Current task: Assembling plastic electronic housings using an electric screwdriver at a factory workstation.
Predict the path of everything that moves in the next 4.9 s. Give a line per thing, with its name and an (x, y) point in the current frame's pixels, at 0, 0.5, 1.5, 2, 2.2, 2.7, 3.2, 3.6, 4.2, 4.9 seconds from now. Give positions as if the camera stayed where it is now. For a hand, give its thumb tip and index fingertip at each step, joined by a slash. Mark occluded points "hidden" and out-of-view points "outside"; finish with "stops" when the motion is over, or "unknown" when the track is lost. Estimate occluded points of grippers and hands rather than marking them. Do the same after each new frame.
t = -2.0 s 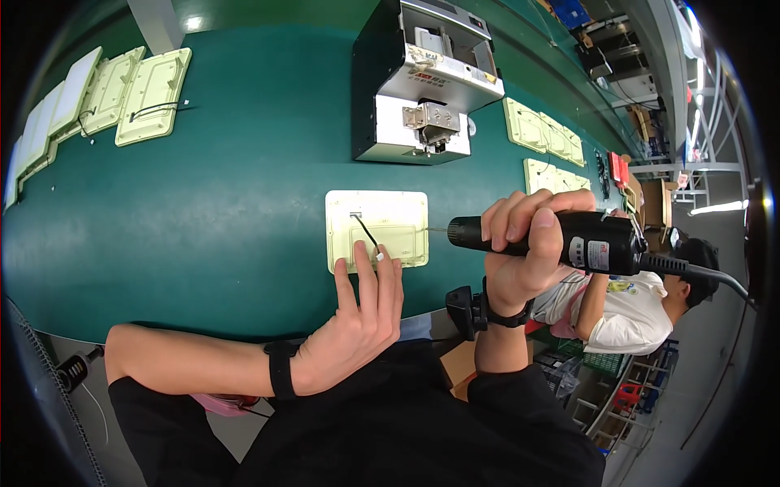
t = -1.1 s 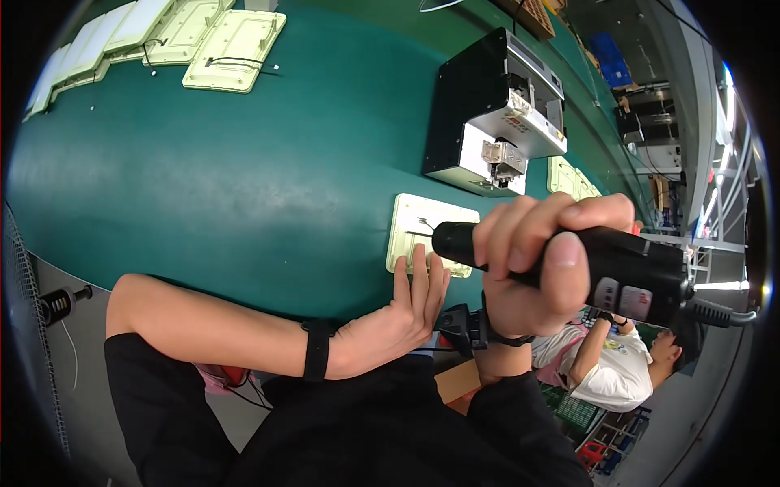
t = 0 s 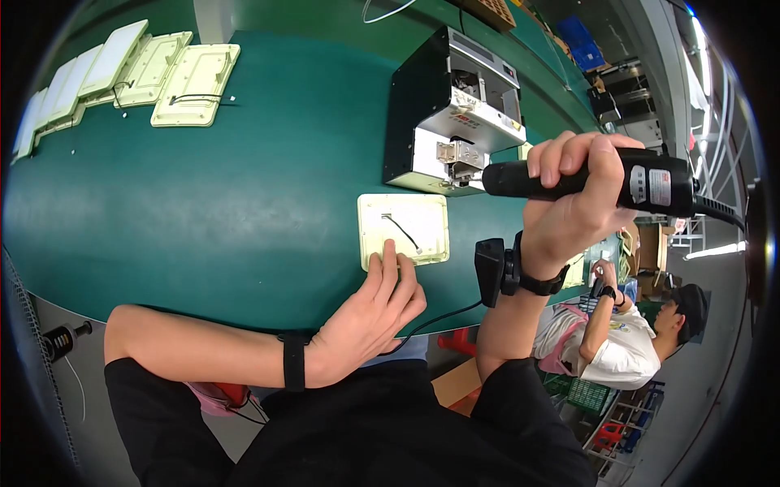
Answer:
black electric screwdriver: (591, 180) (558, 291) (594, 179) (595, 160) (586, 178) (531, 284) (520, 293) (572, 354) (571, 342) (618, 382)
cream plastic housing with wire: (403, 229) (402, 229) (401, 230) (400, 228) (398, 229) (402, 230) (403, 228) (371, 234) (145, 62) (147, 62)
left hand: (394, 333)/(396, 280) (391, 337)/(392, 286) (369, 254)/(372, 190) (366, 262)/(359, 205) (366, 262)/(356, 207) (364, 263)/(357, 210) (369, 254)/(376, 197) (331, 259)/(319, 223) (125, 94)/(135, 72) (515, 276)/(539, 259)
right hand: (603, 133)/(602, 129) (559, 275)/(564, 258) (612, 144)/(614, 144) (617, 130)/(616, 126) (603, 133)/(601, 129) (527, 271)/(532, 245) (480, 273)/(499, 256) (587, 364)/(590, 334) (583, 339)/(578, 312) (618, 393)/(618, 374)

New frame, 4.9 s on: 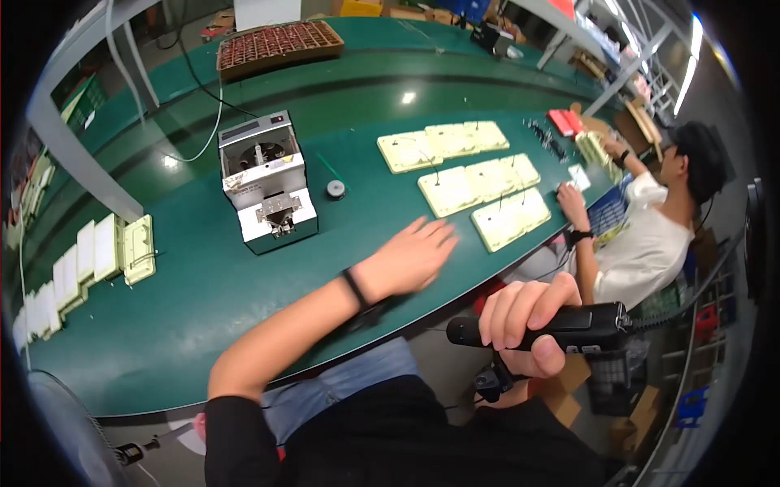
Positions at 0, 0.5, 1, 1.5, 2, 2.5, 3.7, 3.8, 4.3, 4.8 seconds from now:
black electric screwdriver: (539, 330) (457, 268) (275, 173) (249, 264) (252, 261) (280, 183) (295, 178) (282, 166) (315, 239) (325, 244)
cream plastic housing with wire: (448, 191) (348, 277) (306, 307) (314, 308) (313, 304) (305, 299) (297, 290) stops
left hand: (433, 261)/(448, 232) (373, 349)/(367, 298) (323, 356)/(317, 328) (331, 356)/(322, 336) (331, 356)/(319, 339) (321, 349)/(315, 320) (329, 360)/(309, 318) (331, 362)/(307, 313) (329, 362)/(304, 312) (319, 355)/(308, 319)
right hand: (539, 347)/(540, 317) (475, 262)/(476, 231) (256, 142)/(263, 131) (239, 247)/(243, 231) (240, 246)/(249, 236) (260, 148)/(268, 146) (270, 148)/(280, 148) (264, 130)/(272, 131) (301, 218)/(310, 208) (312, 223)/(320, 217)

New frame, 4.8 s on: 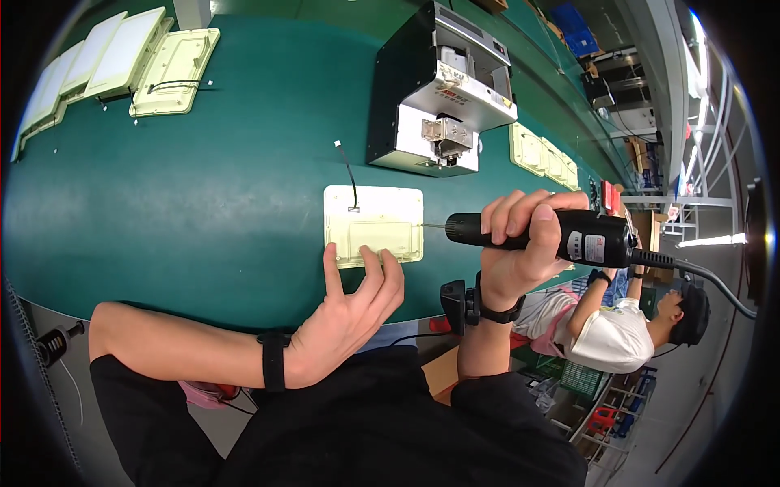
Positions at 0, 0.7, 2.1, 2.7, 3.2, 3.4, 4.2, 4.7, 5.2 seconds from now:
black electric screwdriver: (542, 234) (577, 177) (596, 158) (573, 246) (590, 147) (589, 226) (533, 284) (533, 284) (636, 219)
cream plastic housing with wire: (373, 225) (375, 218) (375, 220) (374, 217) (380, 221) (380, 220) (380, 218) (408, 241) (405, 224)
left hand: (367, 307)/(384, 266) (374, 300)/(385, 269) (374, 302)/(380, 280) (362, 293)/(354, 306) (349, 228)/(351, 217) (346, 234)/(353, 224) (354, 242)/(349, 235) (456, 54)/(443, 45) (359, 238)/(376, 190)
right hand: (542, 205)/(549, 204) (596, 136)/(593, 129) (612, 115)/(619, 116) (600, 228)/(601, 205) (595, 102)/(592, 101) (616, 197)/(615, 183) (510, 264)/(523, 250) (487, 276)/(504, 253) (639, 200)/(639, 178)

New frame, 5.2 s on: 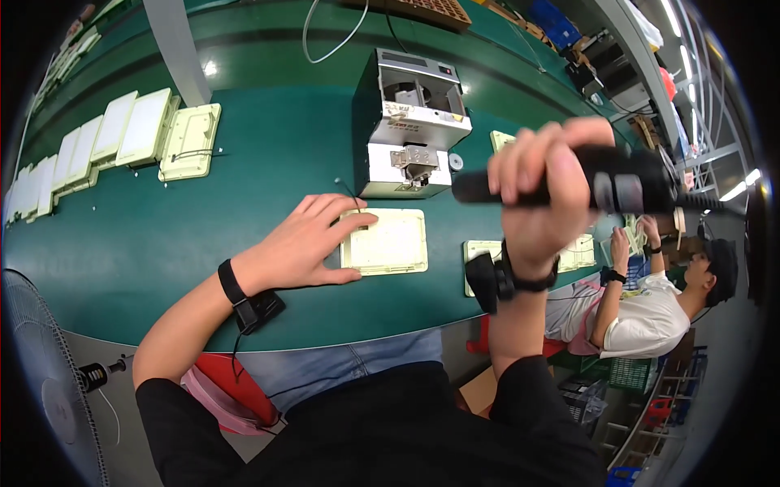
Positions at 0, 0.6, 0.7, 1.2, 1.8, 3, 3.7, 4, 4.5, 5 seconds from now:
black electric screwdriver: (567, 183) (454, 253) (436, 258) (442, 256) (555, 305) (637, 333) (513, 145) (469, 213) (453, 207) (448, 207)
cream plastic housing with wire: (383, 241) (366, 233) (366, 234) (370, 233) (288, 231) (181, 140) stops
cream plastic housing with wire: (485, 259) (485, 259) (485, 259) (485, 259) (485, 259) (488, 265) (395, 268) stops
left hand: (357, 261)/(365, 219) (347, 274)/(353, 208) (347, 274)/(353, 210) (349, 274)/(351, 210) (253, 246)/(247, 242) (468, 318)/(494, 283) (392, 320)/(402, 288) stops
right hand: (560, 163)/(561, 143) (449, 231)/(461, 207) (424, 246)/(440, 221) (400, 240)/(426, 225) (563, 304)/(560, 277) (660, 349)/(663, 322) (511, 101)/(522, 86) (466, 189)/(480, 165) (454, 183)/(457, 164) (452, 183)/(453, 165)

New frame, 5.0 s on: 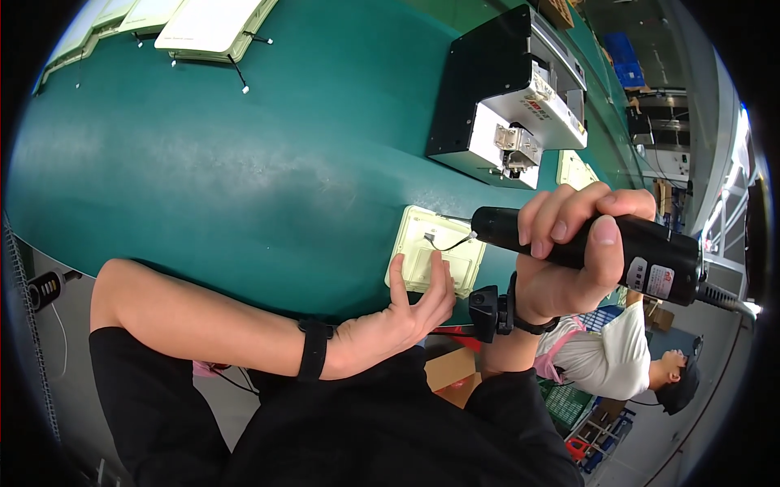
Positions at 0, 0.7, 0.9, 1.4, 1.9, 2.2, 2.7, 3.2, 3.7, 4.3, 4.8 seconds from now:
black electric screwdriver: (589, 245) (577, 241) (608, 256) (620, 229) (648, 200) (666, 211) (614, 239) (600, 237) (591, 297) (690, 234) (648, 228)
left hand: (414, 306)/(434, 277) (413, 310)/(434, 279) (411, 302)/(434, 268) (405, 296)/(433, 262) (402, 299)/(431, 265) (400, 297)/(433, 263) (400, 297)/(434, 264) (400, 298)/(433, 263) (397, 301)/(428, 259) (398, 300)/(422, 268) unknown
right hand: (611, 226)/(611, 202) (589, 215)/(588, 203) (644, 235)/(640, 221) (645, 191)/(644, 187) (664, 158)/(658, 156) (694, 176)/(686, 169) (628, 205)/(629, 193) (607, 199)/(604, 199) (607, 281)/(610, 268) (729, 208)/(724, 191) (667, 193)/(665, 187)

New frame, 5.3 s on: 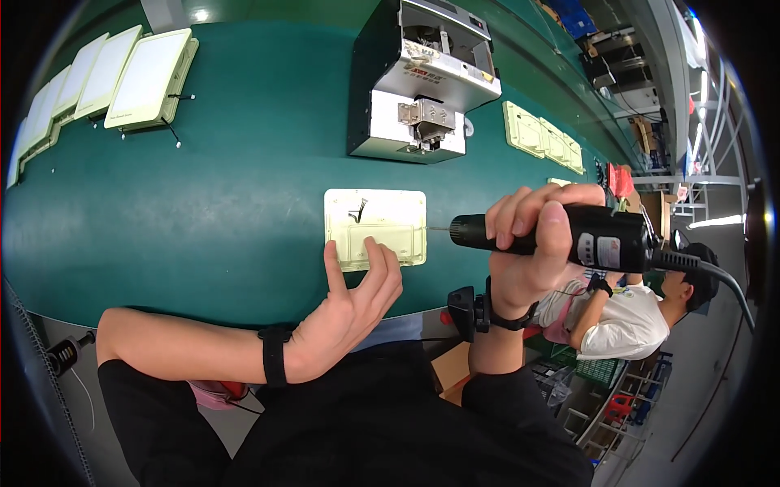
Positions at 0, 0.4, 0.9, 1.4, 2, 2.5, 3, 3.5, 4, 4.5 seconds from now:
black electric screwdriver: (552, 236) (545, 240) (578, 114) (471, 238) (437, 217) (572, 108) (544, 278) (536, 250) (531, 250) (594, 131)
cream plastic housing with wire: (375, 229) (375, 228) (382, 218) (380, 214) (381, 216) (376, 203) stops
left hand: (362, 296)/(375, 260) (364, 300)/(390, 256) (373, 292)/(396, 249) (371, 297)/(394, 254) (372, 298)/(377, 262) (379, 251)/(382, 183) (351, 242)/(367, 164) (337, 248)/(370, 168) (336, 242)/(368, 164) (339, 246)/(365, 164)
right hand: (554, 205)/(558, 196) (547, 213)/(551, 209) (593, 69)/(592, 65) (493, 209)/(494, 169) (419, 185)/(434, 166) (584, 61)/(582, 66) (566, 257)/(572, 235) (538, 226)/(543, 218) (519, 221)/(526, 212) (609, 85)/(607, 84)

